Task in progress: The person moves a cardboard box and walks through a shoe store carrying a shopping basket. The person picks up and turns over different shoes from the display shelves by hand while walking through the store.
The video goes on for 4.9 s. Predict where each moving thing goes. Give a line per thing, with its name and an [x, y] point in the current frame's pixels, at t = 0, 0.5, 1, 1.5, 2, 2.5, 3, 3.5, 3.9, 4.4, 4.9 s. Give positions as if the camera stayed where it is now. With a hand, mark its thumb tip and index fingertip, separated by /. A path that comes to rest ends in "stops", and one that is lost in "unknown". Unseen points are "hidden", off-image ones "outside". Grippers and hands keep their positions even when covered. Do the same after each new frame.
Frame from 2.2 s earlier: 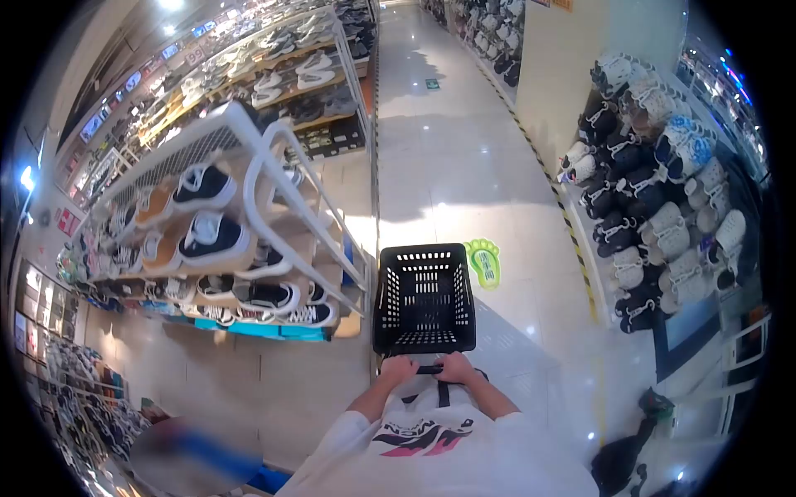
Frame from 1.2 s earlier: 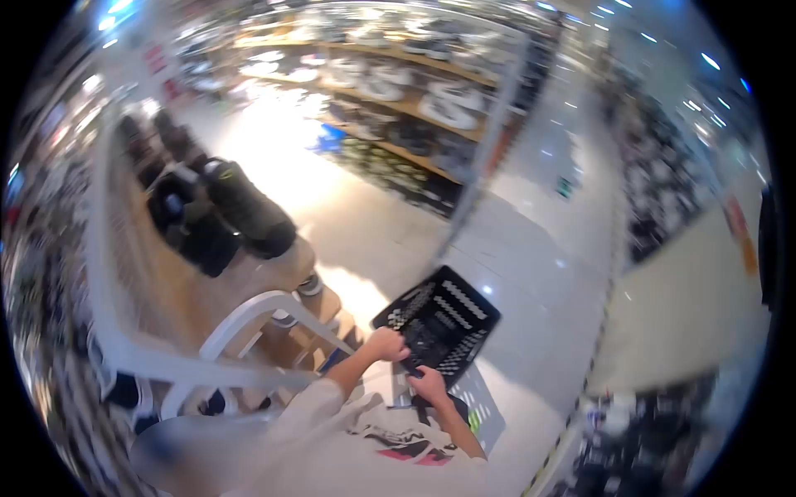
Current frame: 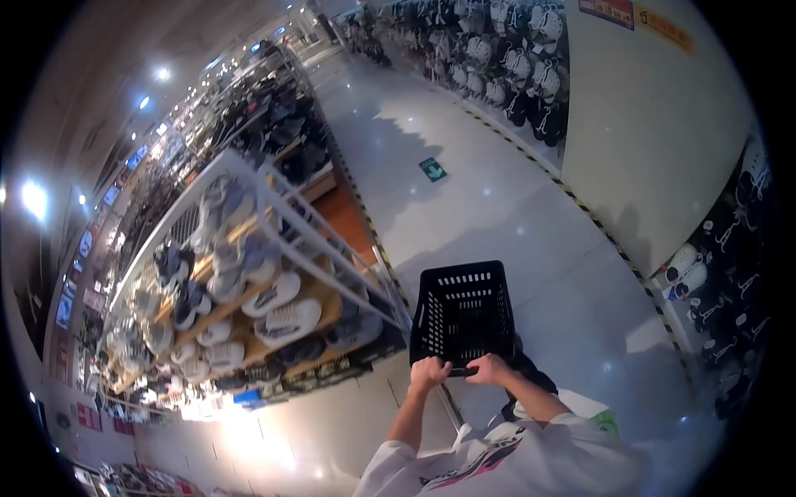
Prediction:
black plastic shopping basket: [463, 314] [447, 214] [405, 170] [370, 158] [339, 160] [297, 166] [258, 182] [231, 208] [213, 219] [197, 243] [175, 269]
left hand: [450, 362]/[438, 369] [432, 262]/[427, 273] [414, 197]/[411, 211] [402, 182]/[402, 185] [374, 155]/[379, 164] [313, 157]/[318, 163] [273, 180]/[278, 185] [241, 199]/[245, 201] [218, 216]/[222, 220] [206, 238]/[209, 241] [182, 259]/[184, 261]
right hand: [468, 380]/[469, 367] [450, 261]/[448, 255] [426, 197]/[424, 196] [410, 165]/[405, 168] [382, 146]/[377, 151] [324, 150]/[322, 155] [277, 167]/[276, 172] [247, 192]/[246, 195] [228, 211]/[228, 211] [216, 231]/[217, 232] [190, 252]/[190, 253]

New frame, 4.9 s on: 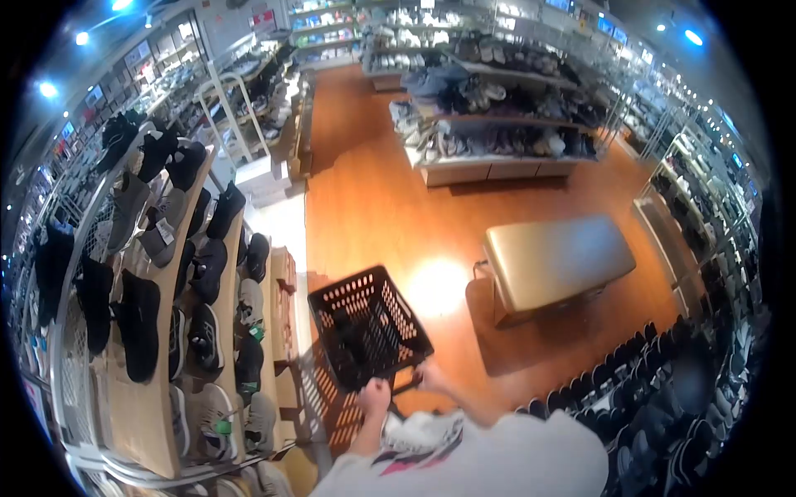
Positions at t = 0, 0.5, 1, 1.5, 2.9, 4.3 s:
black plastic shopping basket: [368, 327] [339, 222] [345, 166] [348, 119] [381, 69] [476, 61]
left hand: [382, 380]/[379, 384] [317, 237]/[316, 242] [320, 172]/[320, 177] [336, 117]/[334, 122] [366, 62]/[365, 64] [462, 51]/[461, 53]
right hand: [416, 387]/[416, 380] [349, 249]/[352, 244] [344, 174]/[347, 173] [350, 121]/[352, 120] [368, 63]/[370, 65] [460, 56]/[463, 57]

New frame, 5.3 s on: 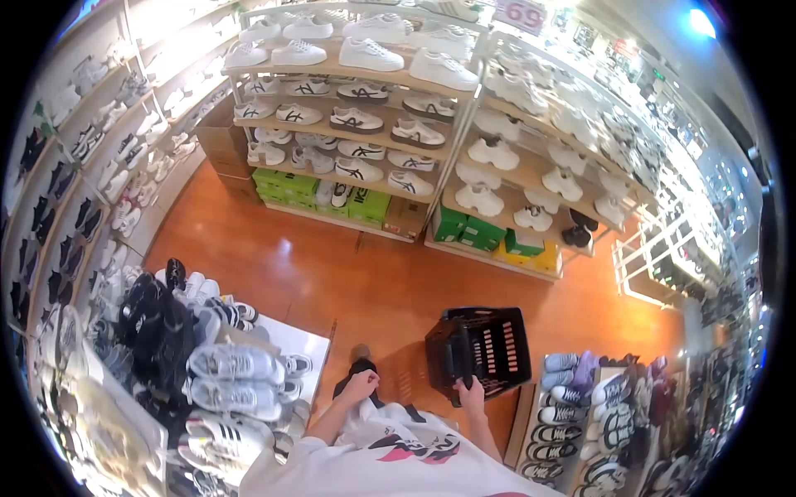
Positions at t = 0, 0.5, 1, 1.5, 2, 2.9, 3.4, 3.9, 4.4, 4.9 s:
black plastic shopping basket: [479, 353] [486, 329] [481, 319] stops
left hand: [376, 377]/[376, 377] [329, 223]/[329, 224] [263, 85]/[262, 82] [282, 59]/[284, 51] [278, 53]/[281, 48] [272, 74]/[272, 67] [266, 80]/[267, 69] [259, 63]/[273, 57] [264, 61]/[271, 58] [264, 45]/[276, 45]
right hand: [459, 380]/[461, 382] [474, 307]/[476, 308] [325, 71]/[326, 65] [320, 50]/[331, 50] [313, 57]/[325, 54] [298, 51]/[316, 41] [297, 47]/[316, 40] [315, 52]/[321, 51] [307, 50]/[316, 55] [307, 44]/[320, 50]

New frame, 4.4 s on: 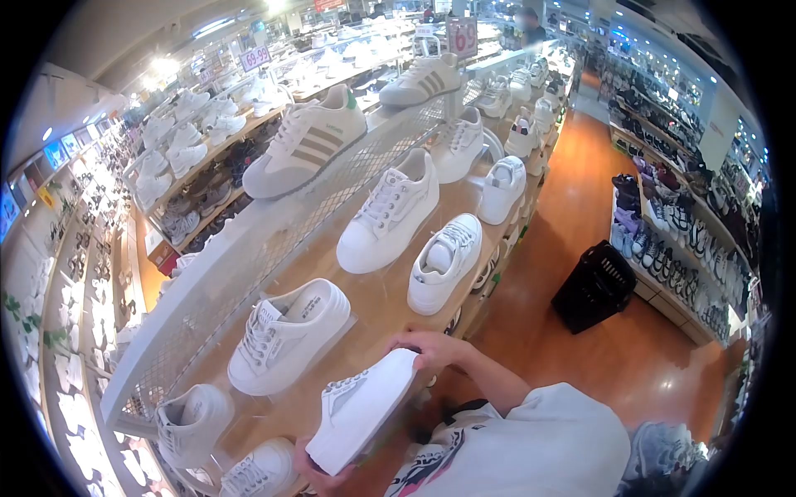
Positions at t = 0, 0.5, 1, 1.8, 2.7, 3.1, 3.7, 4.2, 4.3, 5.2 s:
white backless lace-up sneaker: [361, 410] [357, 400] [355, 399] [355, 403] [350, 407] [353, 407] [358, 398] [354, 397] [355, 395] hidden
left hand: [338, 455]/[311, 435] [344, 463]/[300, 422] [333, 454]/[297, 430] [338, 452]/[291, 427] [350, 453]/[305, 427] [349, 454]/[301, 427] [356, 448]/[309, 423] [350, 437]/[301, 419] [351, 436]/[303, 419] [540, 328]/[543, 320]
right hand: [410, 370]/[387, 351] [415, 367]/[383, 339] [418, 376]/[383, 334] [420, 393]/[383, 355] [409, 400]/[369, 355] [408, 388]/[376, 344] [400, 364]/[380, 335] [398, 364]/[382, 336] [398, 365]/[382, 336] [574, 341]/[572, 337]

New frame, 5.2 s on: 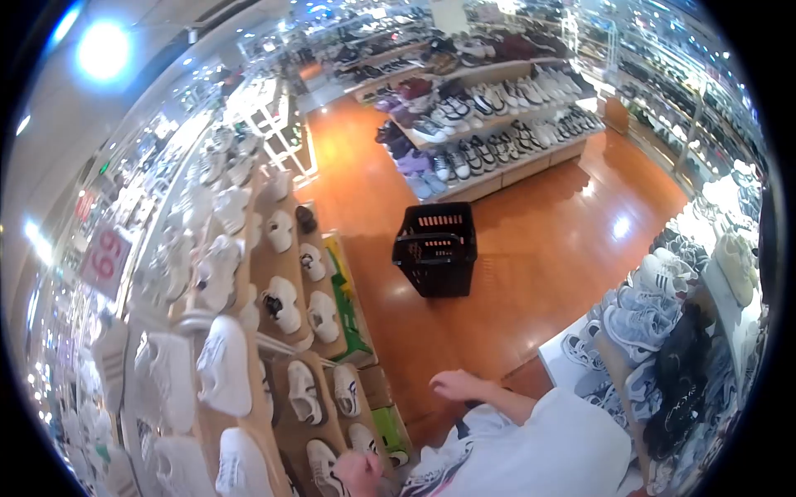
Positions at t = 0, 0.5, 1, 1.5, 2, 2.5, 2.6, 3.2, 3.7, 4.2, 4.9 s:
black plastic shopping basket: [437, 248] [437, 248] [441, 249] [446, 260] [440, 260] [437, 254] [436, 262] [438, 259] [450, 253] [488, 247] [547, 227]
left hand: [371, 455]/[363, 451] [471, 313]/[467, 312] [417, 218]/[413, 212] [423, 230]/[419, 239] [421, 230]/[418, 237] [422, 229]/[419, 236] [418, 230]/[416, 238] [411, 228]/[410, 236] [425, 220]/[421, 231] [468, 201]/[462, 209] [565, 81]/[568, 86]
right hand: [440, 388]/[435, 383] [548, 382]/[549, 388] [523, 306]/[524, 312] [450, 46]/[449, 28] [434, 22]/[423, 5] outside [431, 11]/outside [404, 60]/[403, 48] [438, 231]/[446, 236] [476, 219]/[484, 223] [555, 176]/[561, 178]

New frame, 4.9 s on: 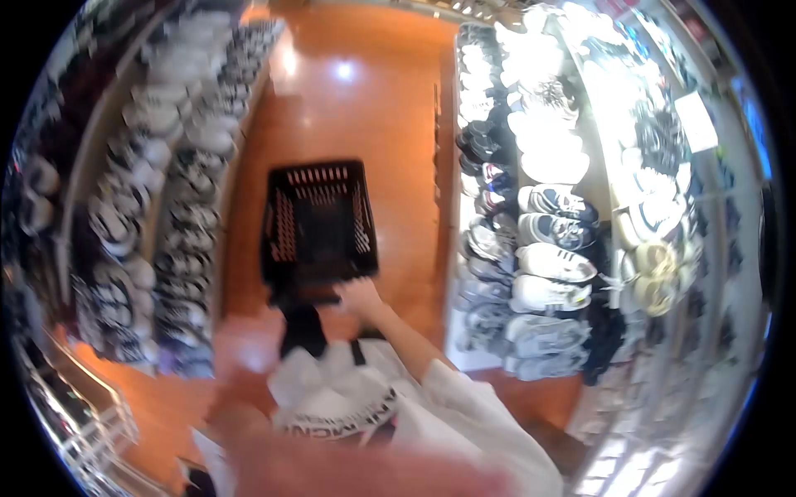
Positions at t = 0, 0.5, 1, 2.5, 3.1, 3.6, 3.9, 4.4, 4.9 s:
black plastic shopping basket: [318, 226] [359, 129] [390, 68] outside outside outside outside [536, 3] [561, 15]

